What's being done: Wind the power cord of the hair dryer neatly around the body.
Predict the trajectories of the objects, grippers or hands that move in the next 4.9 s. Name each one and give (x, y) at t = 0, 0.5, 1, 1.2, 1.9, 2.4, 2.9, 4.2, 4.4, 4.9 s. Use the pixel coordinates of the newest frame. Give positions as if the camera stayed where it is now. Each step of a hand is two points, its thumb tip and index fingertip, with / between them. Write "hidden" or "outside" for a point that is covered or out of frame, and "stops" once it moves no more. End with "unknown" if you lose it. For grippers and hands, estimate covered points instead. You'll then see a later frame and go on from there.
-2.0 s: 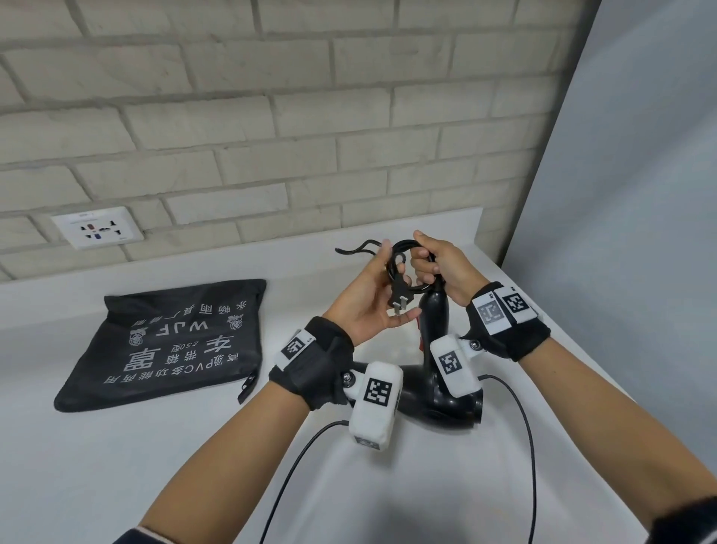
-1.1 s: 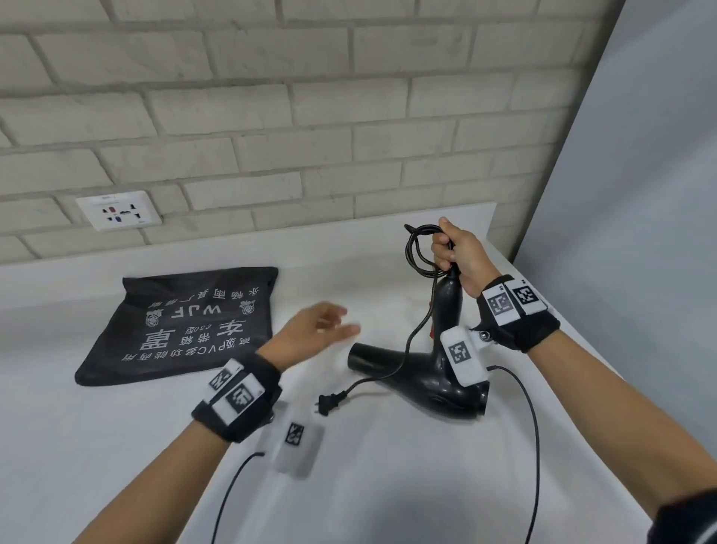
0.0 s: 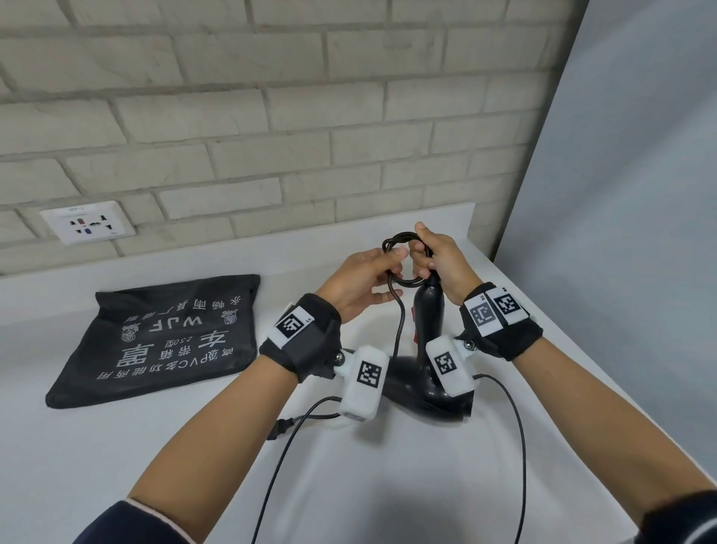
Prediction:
left hand: (404, 246)/(406, 257) (395, 274)/(400, 260) (386, 267)/(398, 259) (380, 267)/(394, 260) (323, 341)/(322, 335) (323, 408)/(311, 414) (292, 341)/(307, 347) (389, 274)/(403, 273) (407, 272)/(411, 275) (335, 423)/(335, 419)
right hand: (417, 221)/(419, 251) (414, 222)/(418, 251) (392, 223)/(400, 251) (392, 223)/(399, 255) (406, 216)/(428, 242) (405, 214)/(425, 242) (410, 211)/(428, 241) (404, 215)/(421, 248) (402, 216)/(418, 250) (413, 212)/(427, 242)

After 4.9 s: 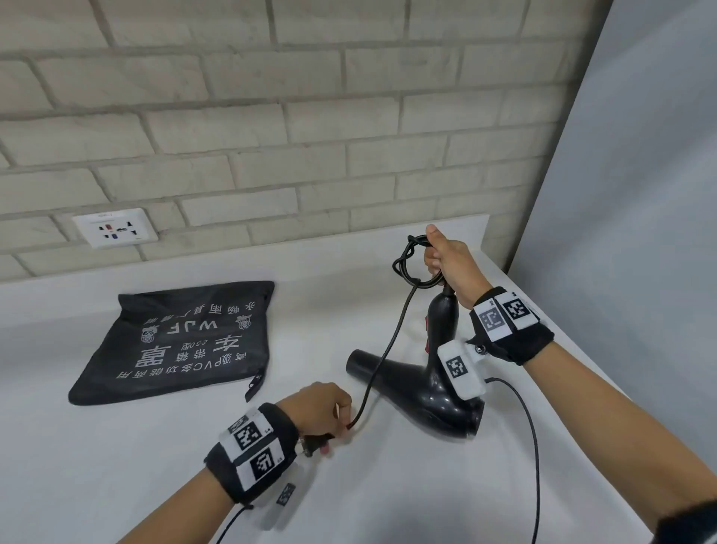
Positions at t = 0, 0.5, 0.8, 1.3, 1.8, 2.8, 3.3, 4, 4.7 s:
left hand: (344, 432)/(344, 428) (402, 247)/(383, 232) (412, 252)/(406, 247) (405, 257)/(406, 254) (402, 257)/(414, 265) (416, 235)/(414, 246) (408, 244)/(407, 255) (389, 260)/(390, 270) (405, 259)/(391, 277)
right hand: (427, 224)/(439, 254) (423, 224)/(434, 259) (421, 227)/(434, 261) (418, 227)/(432, 263) (426, 224)/(435, 261) (404, 297)/(410, 284) (412, 283)/(406, 275) (418, 262)/(406, 269) (410, 267)/(403, 276)

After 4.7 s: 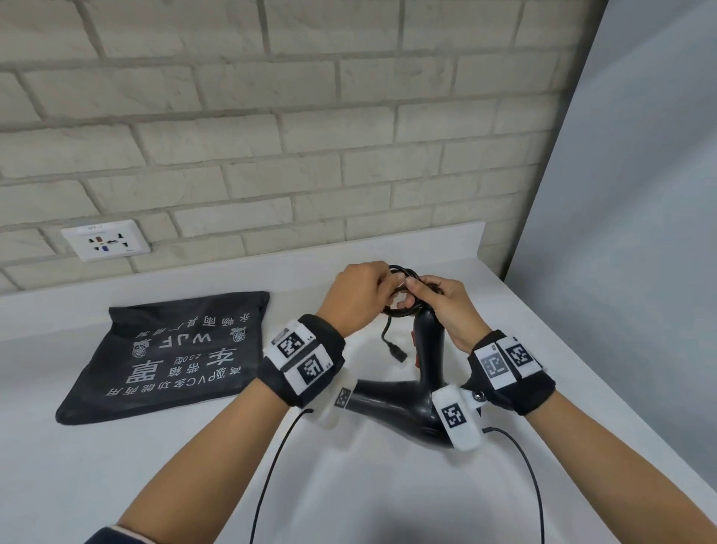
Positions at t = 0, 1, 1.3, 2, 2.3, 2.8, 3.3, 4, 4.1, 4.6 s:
left hand: (402, 271)/(388, 289) (392, 313)/(395, 316) (378, 285)/(382, 292) (353, 224)/(365, 233) (364, 231)/(374, 237) (359, 308)/(363, 308) (354, 278)/(363, 280) (379, 263)/(397, 282) (407, 278)/(411, 292) (329, 329)/(340, 326)
right hand: (407, 279)/(401, 289) (412, 276)/(410, 288) (413, 274)/(408, 286) (399, 284)/(385, 291) (394, 278)/(397, 297) (414, 266)/(412, 285) (411, 264)/(410, 287) (412, 258)/(409, 281) (413, 258)/(411, 282) (427, 258)/(423, 278)

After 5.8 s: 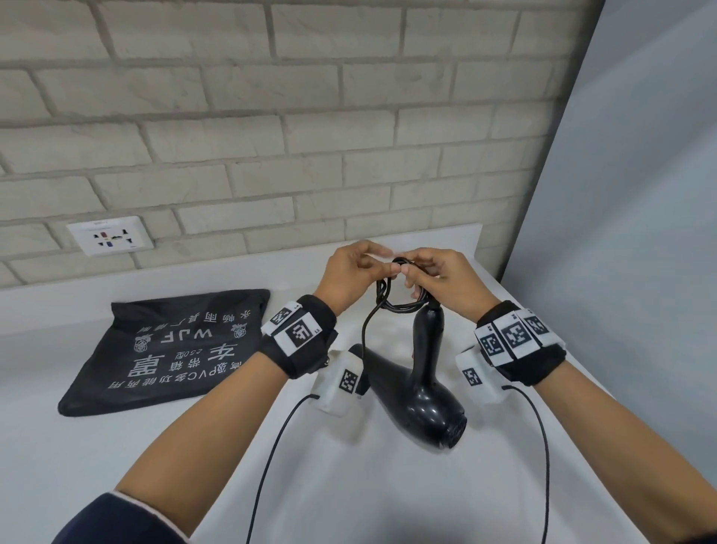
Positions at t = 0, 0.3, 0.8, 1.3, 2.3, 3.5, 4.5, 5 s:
left hand: (399, 265)/(391, 255) (395, 262)/(389, 256) (358, 301)/(362, 304) (352, 282)/(355, 282) (390, 278)/(401, 277) (391, 258)/(392, 265) (398, 255)/(398, 255) (386, 258)/(387, 259)
right hand: (399, 268)/(392, 255) (392, 272)/(387, 257) (408, 259)/(405, 253) (399, 262)/(391, 263) (408, 255)/(406, 250) (398, 258)/(404, 254) (373, 316)/(405, 252) (382, 308)/(396, 266)

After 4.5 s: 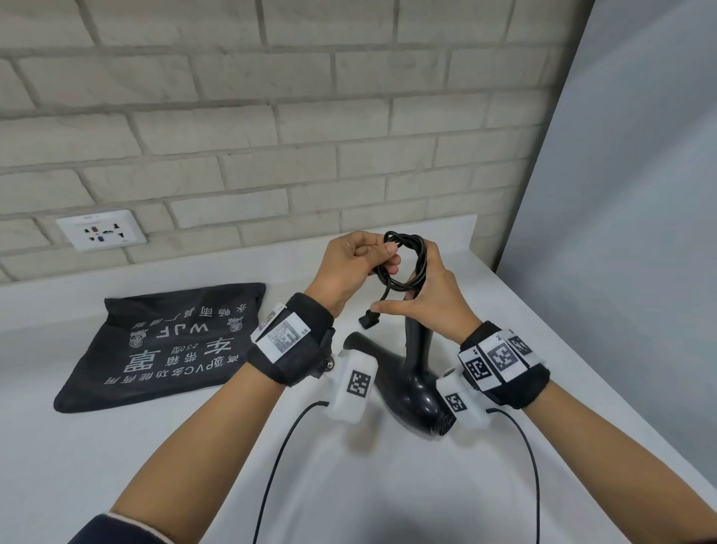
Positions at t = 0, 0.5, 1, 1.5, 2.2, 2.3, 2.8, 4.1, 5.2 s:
black hair dryer with power cord: (413, 376) (407, 373) (406, 374) (408, 374) (409, 373) (410, 374) (410, 373) (416, 373) (423, 359)
left hand: (394, 245)/(394, 245) (382, 248)/(383, 249) (381, 246)/(382, 249) (376, 244)/(378, 247) (372, 248)/(377, 261) (373, 246)/(378, 258) (379, 271)/(395, 282) (392, 267)/(397, 267) (437, 360)/(413, 332)
right hand: (369, 306)/(401, 242) (379, 299)/(392, 256) (384, 261)/(380, 260) (392, 262)/(394, 259) (393, 280)/(389, 261) (397, 280)/(401, 248) (405, 274)/(408, 236) (425, 256)/(415, 240) (438, 243)/(431, 244)

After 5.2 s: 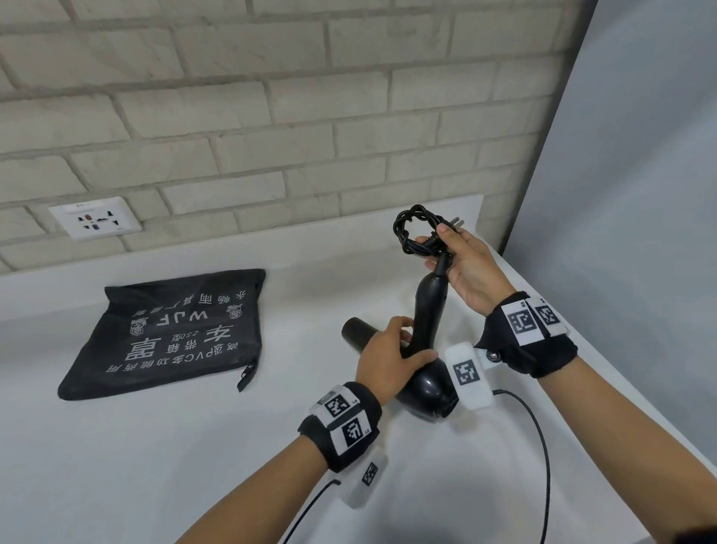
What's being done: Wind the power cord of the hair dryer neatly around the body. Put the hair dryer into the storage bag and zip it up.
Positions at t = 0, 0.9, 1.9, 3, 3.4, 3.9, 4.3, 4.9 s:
black hair dryer with power cord: (421, 348) (367, 370) (370, 390) (361, 378) stops
black storage bag with white lettering: (173, 331) (173, 331) (173, 331) (163, 332) (159, 365) (301, 272) (477, 276) (508, 313)
left hand: (437, 348)/(413, 319) (373, 370)/(355, 333) (346, 403)/(332, 361) (85, 385)/(85, 376) (65, 434)/(69, 431) (182, 278)/(194, 272) (382, 254)/(386, 239) (545, 380)/(546, 388)
right hand: (439, 226)/(431, 227) (463, 343)/(463, 344) (418, 316)/(431, 307) (236, 342)/(233, 340) (235, 341)/(238, 337) (392, 240)/(384, 224) (581, 299)/(574, 285) (571, 387)/(568, 362)

